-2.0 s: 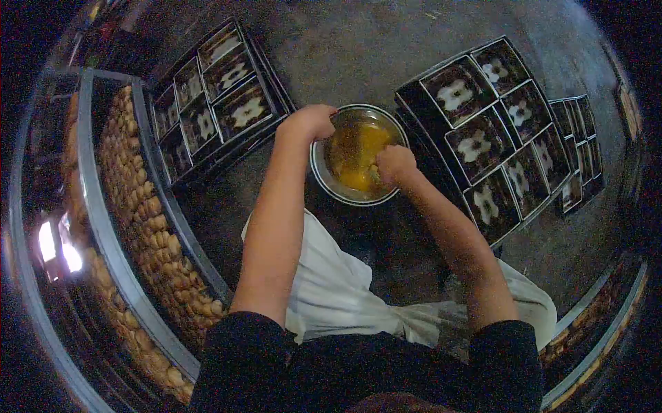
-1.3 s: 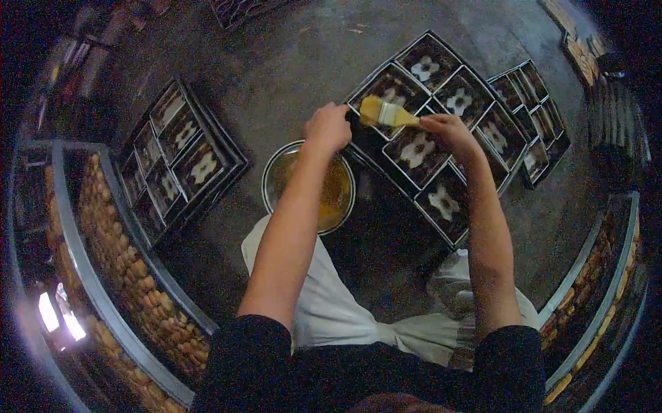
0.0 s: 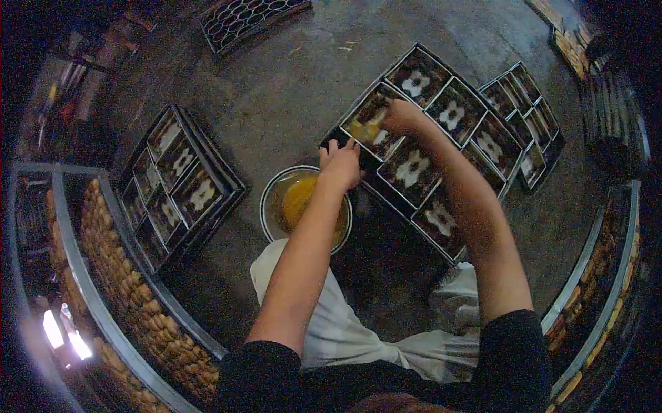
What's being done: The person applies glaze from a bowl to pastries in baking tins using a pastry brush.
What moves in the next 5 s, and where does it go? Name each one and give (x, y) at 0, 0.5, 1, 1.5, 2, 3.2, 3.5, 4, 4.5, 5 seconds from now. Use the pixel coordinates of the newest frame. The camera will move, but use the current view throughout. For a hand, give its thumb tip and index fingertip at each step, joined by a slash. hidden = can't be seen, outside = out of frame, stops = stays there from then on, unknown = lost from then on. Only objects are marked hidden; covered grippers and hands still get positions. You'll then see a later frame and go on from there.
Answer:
pastry brush with wooden handle: (370, 126) (375, 131) (380, 99) (373, 125) (385, 130) (322, 218) (344, 216) (468, 174) (481, 167) (492, 173)
left hand: (359, 174)/(356, 146) (363, 172)/(358, 141) (367, 172)/(362, 143) (366, 172)/(357, 148) (358, 173)/(351, 153) (277, 185)/(280, 163) (316, 160)/(315, 142) (415, 150)/(418, 137) (430, 204)/(439, 191) (424, 200)/(429, 187)
right hand: (382, 127)/(392, 123) (385, 132)/(390, 125) (392, 104)/(392, 100) (379, 128)/(391, 121) (397, 126)/(407, 125) (339, 210)/(343, 203) (362, 214)/(367, 211) (496, 181)/(491, 190) (495, 174)/(492, 179) (495, 168)/(503, 170)

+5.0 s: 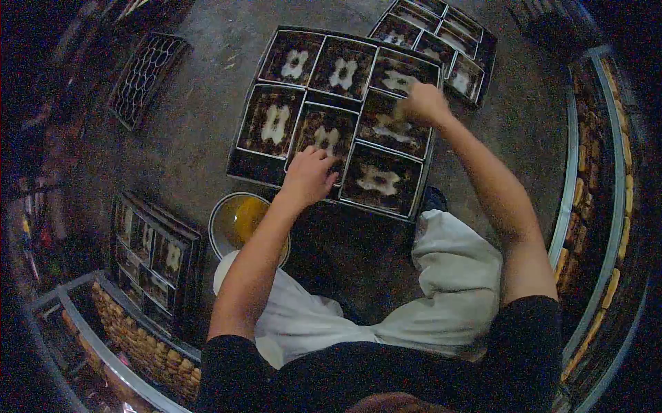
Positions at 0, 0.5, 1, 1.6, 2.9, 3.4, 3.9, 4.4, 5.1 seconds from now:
pastry brush with wooden handle: (403, 108) (394, 130) (381, 108) (385, 116) (406, 122) (401, 114) (257, 224) (257, 236) (352, 105)
left hand: (333, 175)/(334, 160) (329, 177)/(329, 163) (326, 175)/(326, 162) (330, 175)/(330, 162) (323, 175)/(322, 162) (317, 170)/(316, 156) (223, 212)/(215, 199) (202, 236)/(193, 225) (255, 130)/(253, 123)
right hand: (403, 102)/(416, 98) (413, 123)/(421, 122) (388, 100)/(398, 101) (391, 112)/(402, 113) (406, 124)/(414, 122) (408, 120)/(413, 119) (276, 215)/(283, 210) (259, 232)/(264, 226) (385, 99)/(387, 109)

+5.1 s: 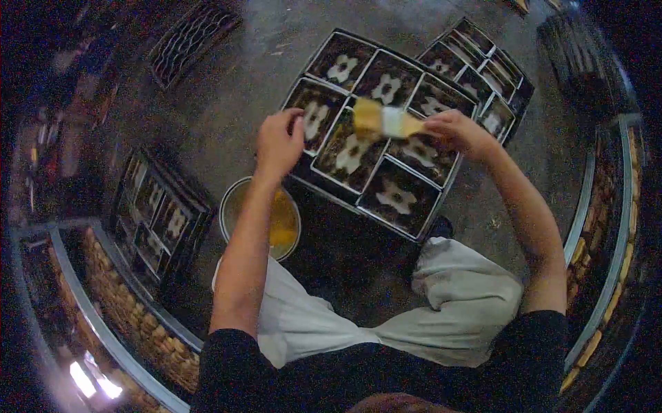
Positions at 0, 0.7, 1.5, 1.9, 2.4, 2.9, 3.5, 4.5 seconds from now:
pastry brush with wooden handle: (395, 122) (461, 114) (460, 116) (461, 108) (452, 106) (443, 105) (460, 119) (435, 88)
left hand: (300, 121)/(298, 113) (422, 127)/(423, 106) (420, 120)/(422, 105) (421, 121)/(421, 103) (420, 122)/(419, 100) (420, 123)/(415, 99) (420, 127)/(415, 103) (330, 166)/(325, 146)
right hand: (426, 124)/(425, 134) (471, 113)/(476, 111) (460, 108)/(465, 104) (467, 99)/(467, 99) (472, 106)/(474, 104) (446, 109)/(453, 108) (467, 114)/(474, 113) (447, 88)/(454, 89)

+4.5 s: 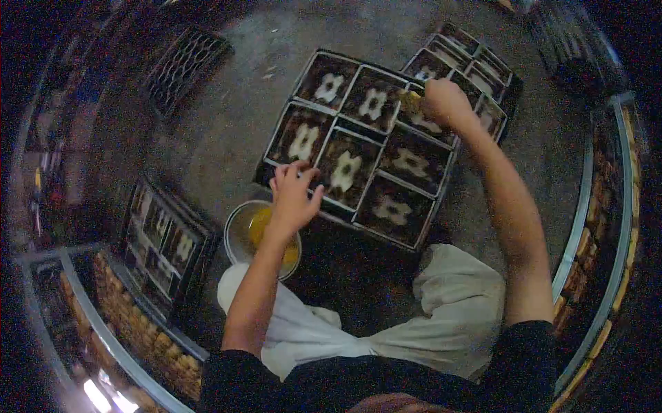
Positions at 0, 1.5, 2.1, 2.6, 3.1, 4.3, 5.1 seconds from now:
pastry brush with wooden handle: (416, 101) (294, 218) (370, 98) (371, 107) (375, 109) (378, 91) (373, 80)
left hand: (320, 189)/(314, 170) (242, 161)/(237, 155) (354, 149)/(340, 126) (372, 137)/(354, 114) (349, 143)/(337, 131) (359, 137)/(340, 126) (360, 138)/(339, 125)
right hand: (428, 100)/(435, 100) (316, 208)/(323, 208) (384, 94)/(393, 95) (394, 110)/(395, 111) (387, 102)/(394, 99) (380, 81)/(382, 81) (379, 79)/(382, 80)

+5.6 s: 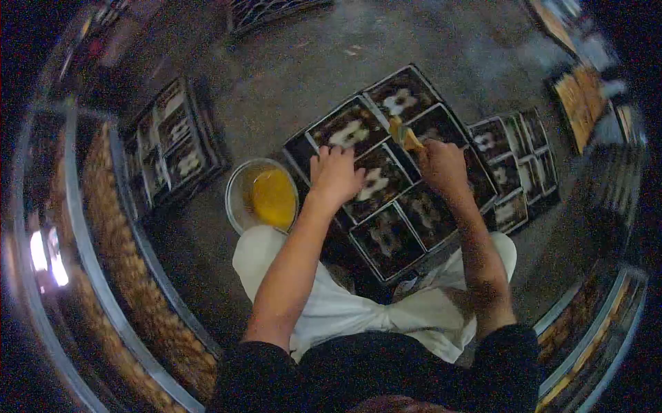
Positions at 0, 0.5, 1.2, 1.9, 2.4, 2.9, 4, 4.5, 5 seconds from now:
pastry brush with wooden handle: (407, 137) (264, 210) (275, 201) (395, 95) (398, 84) (404, 95) (411, 89) (404, 84) (401, 102)
left hand: (361, 172)/(348, 154) (227, 222)/(216, 208) (235, 202)/(225, 189) (344, 142)/(333, 124) (367, 148)/(359, 126) (370, 147)/(361, 125) (369, 145)/(359, 123) (367, 147)/(358, 126) (364, 146)/(356, 121)
right hand: (419, 153)/(426, 152) (267, 205)/(273, 202) (289, 197)/(297, 194) (407, 99)/(416, 105) (401, 90)/(406, 89) (408, 96)/(413, 93) (409, 84)/(414, 84) (399, 88)/(411, 91) (405, 101)/(414, 103)

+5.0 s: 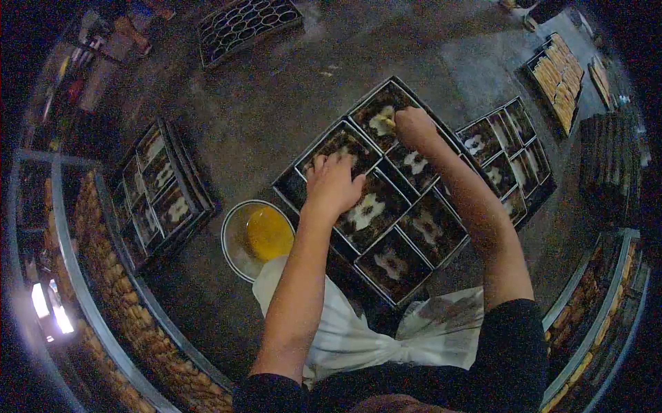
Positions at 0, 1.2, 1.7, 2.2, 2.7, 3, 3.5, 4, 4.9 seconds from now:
pastry brush with wooden handle: (390, 123) (444, 128) (460, 131) (453, 130) (192, 174) (187, 166) (198, 161) (237, 188) (316, 249)
baking tray with seven rectangular tins: (382, 190) (390, 191) (397, 191) (326, 235) (172, 233) (173, 211) (187, 202) stops
round metal bowl of glaze: (259, 241) (259, 241) (259, 241) (259, 241) (259, 241) (259, 241) (259, 241) (259, 241) (301, 230)
left hand: (360, 177)/(348, 151) (341, 245)/(339, 258) (330, 253)/(320, 254) (215, 313)/(207, 319) (141, 273)/(142, 280) (143, 243)/(143, 245) (156, 232)/(153, 233) (192, 239)/(186, 230) (286, 255)/(273, 238)
right hand: (394, 122)/(403, 121) (461, 143)/(461, 137) (482, 153)/(481, 145) (494, 189)/(496, 175) (208, 197)/(209, 189) (197, 182)/(198, 176) (207, 177)/(208, 172) (238, 203)/(247, 203) (316, 258)/(320, 258)

